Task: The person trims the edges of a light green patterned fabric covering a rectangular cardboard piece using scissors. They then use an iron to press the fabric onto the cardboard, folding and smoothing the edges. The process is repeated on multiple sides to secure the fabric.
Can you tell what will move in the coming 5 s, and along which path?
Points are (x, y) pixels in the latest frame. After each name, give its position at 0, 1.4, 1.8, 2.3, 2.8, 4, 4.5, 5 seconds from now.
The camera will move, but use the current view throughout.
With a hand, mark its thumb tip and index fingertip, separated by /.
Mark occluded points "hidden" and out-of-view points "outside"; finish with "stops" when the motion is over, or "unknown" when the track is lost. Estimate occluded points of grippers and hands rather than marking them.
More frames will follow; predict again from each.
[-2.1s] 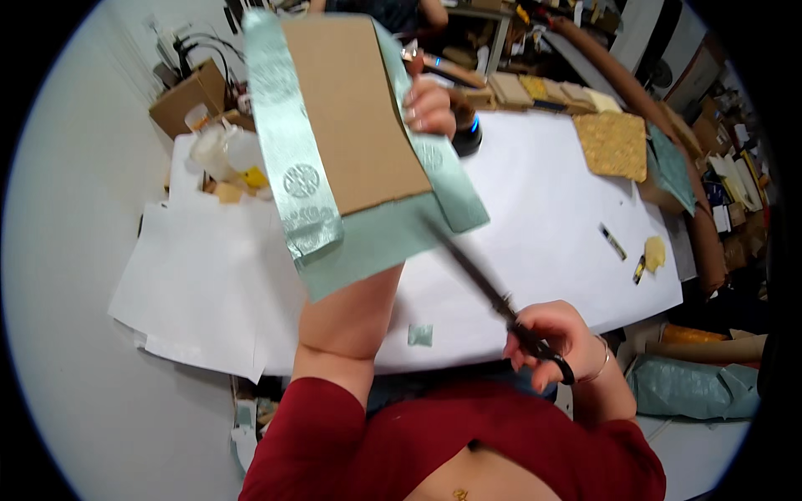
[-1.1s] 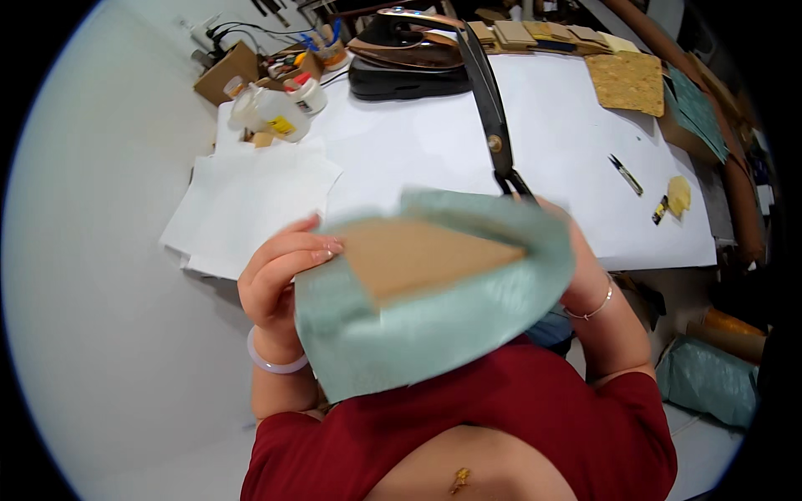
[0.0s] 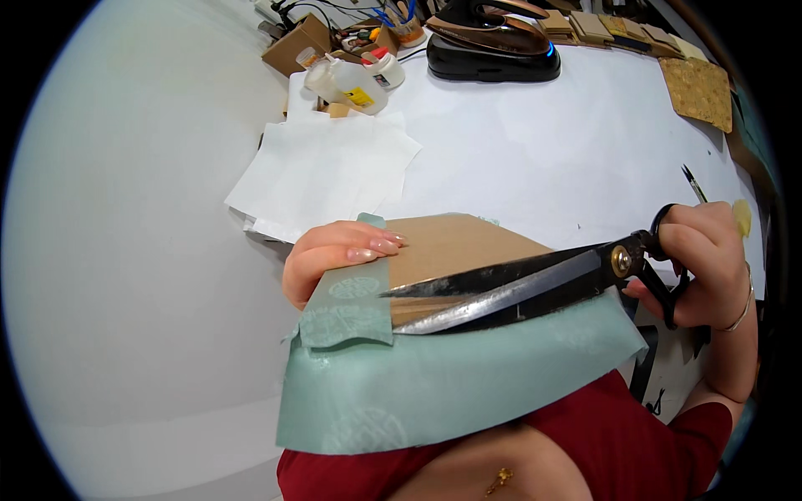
cardboard panel covered in light green fabric: (457, 273) (465, 290) (465, 287) (457, 287) (443, 296) (392, 216) (308, 191) (332, 211)
large black tailor's scissors: (619, 261) (607, 301) (598, 301) (589, 296) (556, 277) (443, 187) (466, 116) (545, 166)
left hand: (366, 285)/(365, 253) (370, 300)/(381, 260) (376, 301)/(385, 258) (361, 285)/(377, 262) (340, 275)/(360, 258) (344, 182)/(361, 165) (320, 138)/(334, 108) (368, 153)/(398, 125)
right hand: (635, 283)/(666, 254) (629, 343)/(673, 297) (620, 344)/(661, 298) (617, 349)/(656, 294) (595, 355)/(630, 279) (503, 237)/(510, 218) (491, 155)/(503, 176) (559, 216)/(593, 213)

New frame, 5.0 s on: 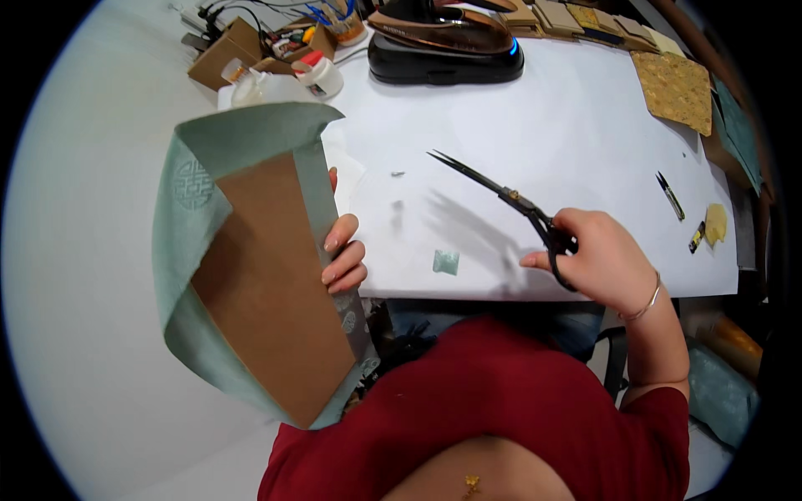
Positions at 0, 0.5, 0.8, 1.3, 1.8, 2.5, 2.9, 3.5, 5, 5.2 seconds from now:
cardboard panel covered in light green fabric: (273, 282) (301, 293) (300, 299) (295, 294) (290, 287) (327, 265) (370, 255) (401, 243) (619, 226) (610, 217)
large black tailor's scissors: (511, 198) (495, 242) (482, 239) (479, 235) (485, 236) (463, 151) (518, 159) (543, 162) (704, 235) (697, 220)
square green fabric scrap: (446, 262) (446, 262) (446, 262) (446, 262) (446, 262) (446, 262) hidden hidden (445, 257) (435, 247)
smaller green fabric scrap: (397, 174) (406, 200) (406, 200) (406, 200) (406, 200) hidden hidden hidden (407, 196) (396, 192)
left hand: (304, 201)/(336, 166) (312, 217)/(377, 200) (296, 221)/(375, 213) (303, 225)/(370, 210) (298, 215)/(374, 206) (353, 218)/(426, 231) (371, 285)/(360, 254) (399, 293)/(399, 264) (453, 255)/(451, 206) (439, 228)/(417, 184)
right hand: (529, 260)/(565, 247) (520, 317)/(553, 302) (512, 318)/(536, 295) (506, 304)/(538, 296) (511, 301)/(543, 293) (432, 225)/(444, 219) (469, 210)/(487, 207) (492, 204)/(504, 207) (672, 242)/(672, 244) (670, 233)/(667, 235)

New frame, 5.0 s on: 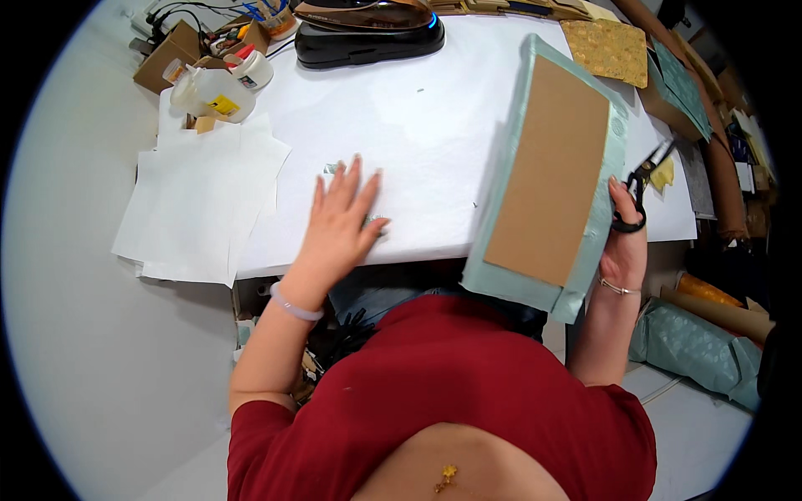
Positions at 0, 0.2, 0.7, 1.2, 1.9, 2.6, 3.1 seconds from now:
cardboard panel covered in light green fabric: (551, 173) (540, 163) (563, 176) (519, 177) (433, 192) (371, 188) (381, 179)
large black tailor's scissors: (647, 169) (636, 154) (645, 166) (632, 156) (412, 34) (553, 119) (544, 123)
square green fabric scrap: (375, 224) (364, 216) (312, 194) (265, 175) stops
smaller green fabric scrap: (332, 168) (321, 166) (291, 160) (265, 156) stops
left hand: (382, 221)/(375, 172) (366, 196)/(342, 156) (296, 183)/(302, 167) (408, 98)/(402, 97) (336, 123)/(345, 116) (284, 225)/(303, 216) (332, 187)/(346, 186)
right hand: (612, 180)/(612, 184) (607, 170)/(605, 174) (614, 181)/(616, 184) (586, 175)/(593, 182) (440, 117)/(449, 107) (569, 169)/(577, 152) (557, 177)/(566, 159)

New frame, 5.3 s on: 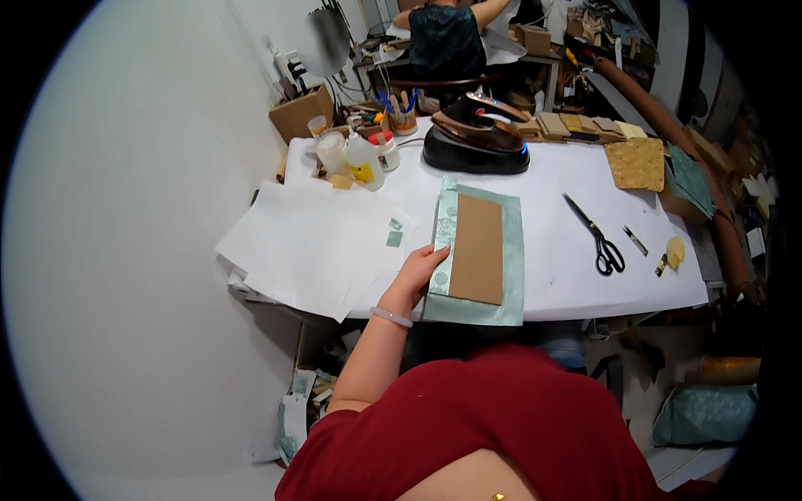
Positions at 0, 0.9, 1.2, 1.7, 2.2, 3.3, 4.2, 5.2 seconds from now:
cardboard panel covered in light green fabric: (477, 248) (475, 246) (485, 246) (470, 246) (473, 243) (473, 243) (473, 280) (459, 259)
black and copper cordless iron: (479, 127) (479, 127) (479, 127) (479, 127) (479, 127) (479, 127) (479, 127) (484, 106)
left hand: (449, 249)/(457, 251) (445, 250)/(451, 251) (449, 250)/(456, 252) (430, 249)/(425, 248) (560, 186)/(608, 120) (332, 309)/(335, 284) (411, 315)/(435, 325) (436, 245)/(436, 244)

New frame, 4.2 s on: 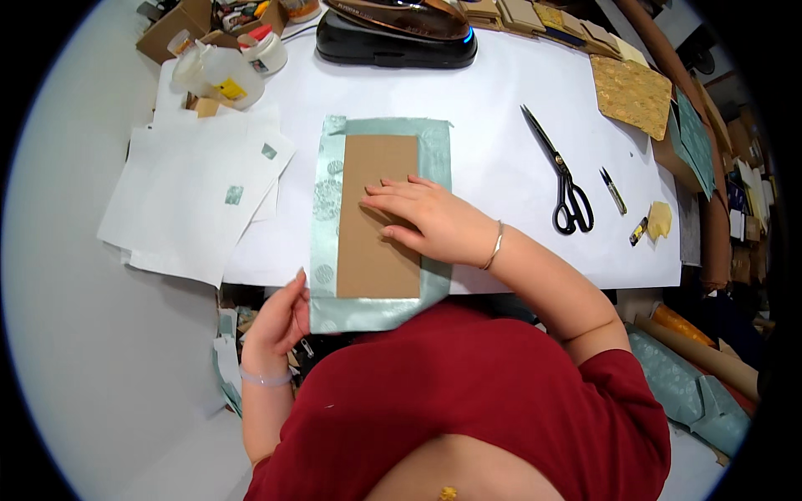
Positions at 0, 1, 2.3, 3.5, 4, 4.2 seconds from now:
cardboard panel covered in light green fabric: (380, 215) (360, 188) (366, 48) (385, 39) (378, 85) (369, 89)
black and copper cordless iron: (399, 15) outside (485, 196) (492, 181) (498, 163) (492, 155)
left hand: (296, 274)/(329, 281) (313, 187)/(320, 178) outside/(323, 4) outside (347, 31)/(347, 37) (344, 38)/(340, 40)
right hand: (389, 228)/(371, 196) outside (461, 114)/(403, 120) (483, 110)/(420, 115) (503, 101)/(443, 96) (499, 100)/(450, 101)

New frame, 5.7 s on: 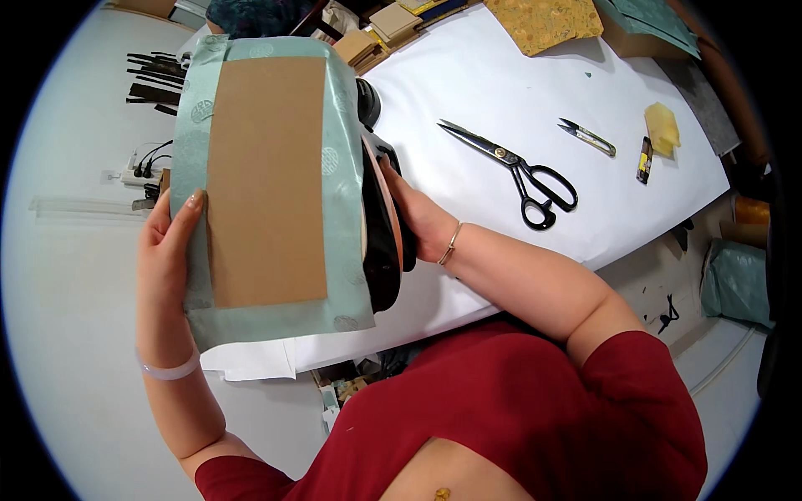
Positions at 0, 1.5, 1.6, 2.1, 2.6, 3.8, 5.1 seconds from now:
cardboard panel covered in light green fabric: (268, 182) (286, 178) (288, 180) (358, 164) (261, 182) (132, 386) (206, 366)
black and copper cordless iron: (383, 225) (380, 247) (375, 241) (372, 240) (368, 213) (424, 230) (381, 241)
left hand: (194, 195)/(205, 187) (194, 251)/(187, 220) (210, 259)/(199, 228) (312, 274)/(315, 227) (198, 250)/(189, 221) (90, 483)/(70, 424) (205, 441)/(179, 403)
right hand: (385, 151)/(359, 190) (375, 163)/(343, 195) (379, 160)/(351, 193) (391, 153)/(377, 192) (386, 156)/(375, 193) (398, 266)/(408, 248) (418, 274)/(451, 245)

